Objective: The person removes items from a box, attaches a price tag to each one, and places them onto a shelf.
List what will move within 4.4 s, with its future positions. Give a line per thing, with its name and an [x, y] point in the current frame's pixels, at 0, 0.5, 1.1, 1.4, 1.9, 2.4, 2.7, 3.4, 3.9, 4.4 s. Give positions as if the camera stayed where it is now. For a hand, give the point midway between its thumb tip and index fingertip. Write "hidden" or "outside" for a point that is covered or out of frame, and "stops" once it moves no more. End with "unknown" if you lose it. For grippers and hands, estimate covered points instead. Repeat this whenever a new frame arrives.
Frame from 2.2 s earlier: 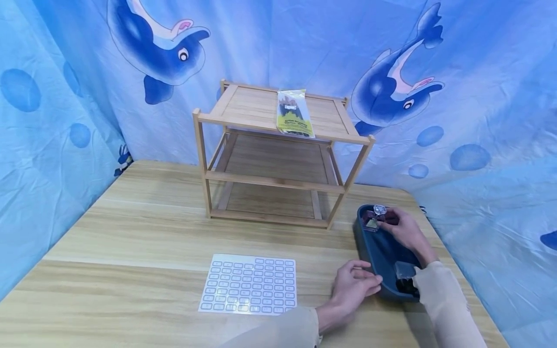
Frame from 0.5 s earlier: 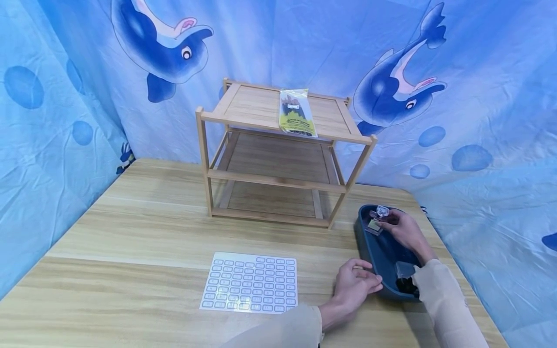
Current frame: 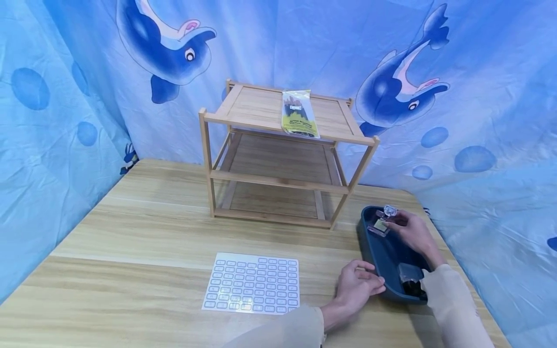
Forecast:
pink glass perfume bottle: [383, 221] [386, 218] [389, 213] [386, 213] [373, 220] [359, 229] [350, 234] [332, 250] stops
left hand: [379, 277] [378, 276] [379, 276] [379, 276] [378, 276] [366, 279] [354, 276] [298, 256] [273, 248] [263, 244]
right hand: [383, 221] [389, 216] [392, 212] [389, 212] [375, 223] [363, 231] [353, 237] [333, 250] [331, 253] [330, 254]

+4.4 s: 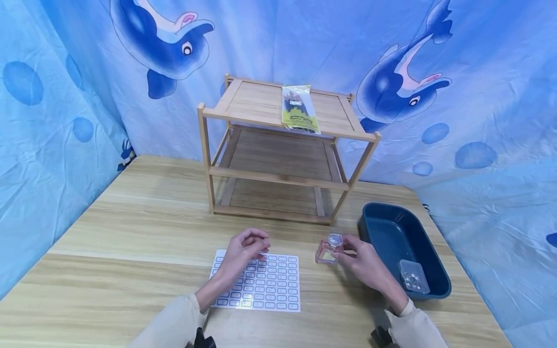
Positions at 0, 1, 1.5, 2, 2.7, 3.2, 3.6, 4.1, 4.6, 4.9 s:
left hand: [263, 241] [240, 236] [228, 234] [223, 237] [218, 242] [219, 248] [217, 252] stops
right hand: [330, 251] [348, 236] [346, 245] [312, 260] [294, 263] [291, 263] stops

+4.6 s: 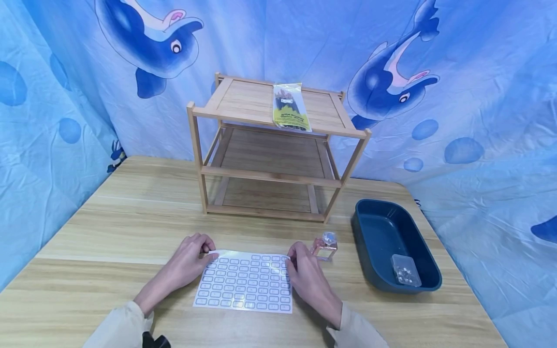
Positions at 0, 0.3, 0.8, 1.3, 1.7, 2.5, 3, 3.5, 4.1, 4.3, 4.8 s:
left hand: [208, 256] [209, 255] [209, 250] [218, 243] [231, 243] [243, 247] [243, 246] [249, 248] [252, 250] stops
right hand: [283, 261] [282, 259] [283, 257] [283, 256] [281, 256] [280, 256] [280, 251] [265, 258] stops

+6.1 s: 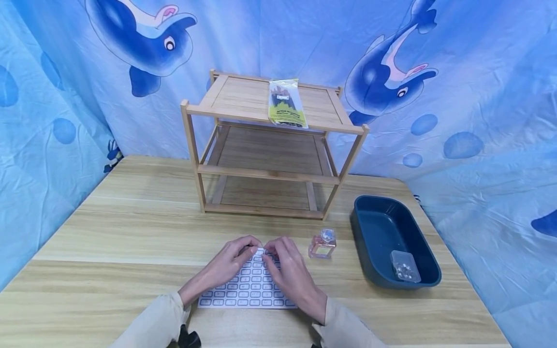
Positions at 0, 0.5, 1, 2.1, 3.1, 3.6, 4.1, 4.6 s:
small price tag sticker: [260, 251] [259, 251] [262, 251] [262, 250] [261, 250] [265, 250] [269, 250] [272, 251]
right hand: [259, 256] [259, 256] [261, 257] [261, 257] [260, 258] [265, 255] [268, 256] [271, 257]

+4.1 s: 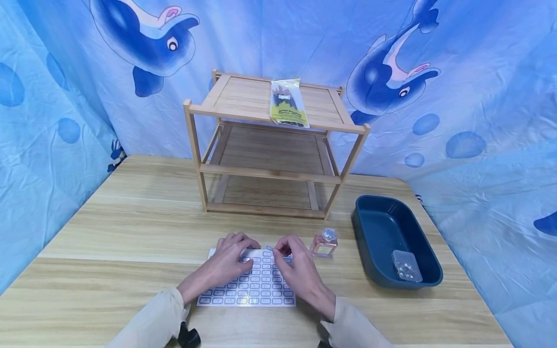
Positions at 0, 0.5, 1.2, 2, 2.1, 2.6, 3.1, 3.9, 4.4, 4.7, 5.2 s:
small price tag sticker: [271, 248] [273, 250] [276, 253] [286, 256] [287, 256] [296, 257] [306, 256] [319, 254] [321, 253] stops
left hand: [250, 259] [254, 256] [266, 258] [276, 261] [278, 262] [287, 262] [297, 260] [310, 259] [314, 256] [315, 255] [317, 252]
right hand: [270, 254] [272, 255] [277, 258] [287, 259] [288, 260] [298, 261] [308, 260] [321, 259] [324, 258] [325, 256] [326, 253]

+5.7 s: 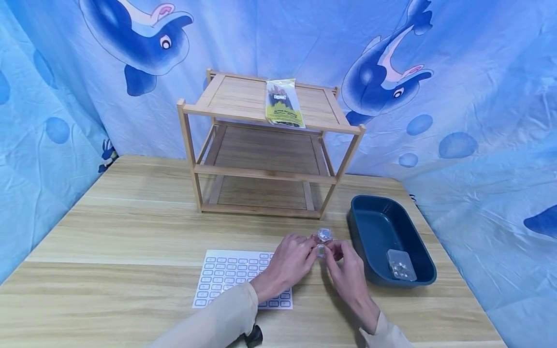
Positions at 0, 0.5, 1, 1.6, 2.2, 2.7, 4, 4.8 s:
left hand: [313, 251] [313, 250] [312, 250] [312, 252] [311, 251] [309, 240] stops

